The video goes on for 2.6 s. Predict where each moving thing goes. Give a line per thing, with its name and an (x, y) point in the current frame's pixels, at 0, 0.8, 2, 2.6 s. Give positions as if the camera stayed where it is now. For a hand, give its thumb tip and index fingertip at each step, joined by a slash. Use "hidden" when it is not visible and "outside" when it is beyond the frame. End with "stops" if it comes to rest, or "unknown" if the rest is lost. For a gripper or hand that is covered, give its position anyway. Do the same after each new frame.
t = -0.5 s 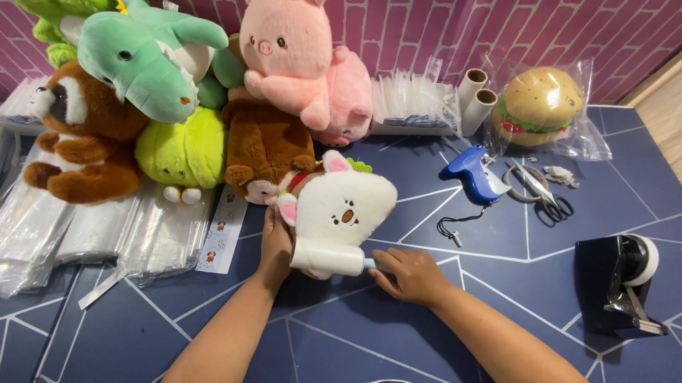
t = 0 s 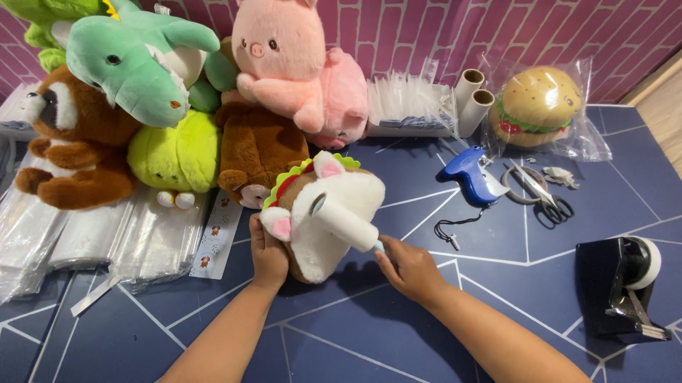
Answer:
white lint roller with light blue handle: (348, 224) (331, 263) (323, 284) (322, 273)
left hand: (264, 220)/(277, 227) (268, 221)/(283, 224) (257, 214)/(266, 208) (254, 211)/(262, 201)
right hand: (377, 254)/(378, 239) (366, 274)/(365, 257) (362, 283)/(359, 268) (357, 276)/(357, 261)

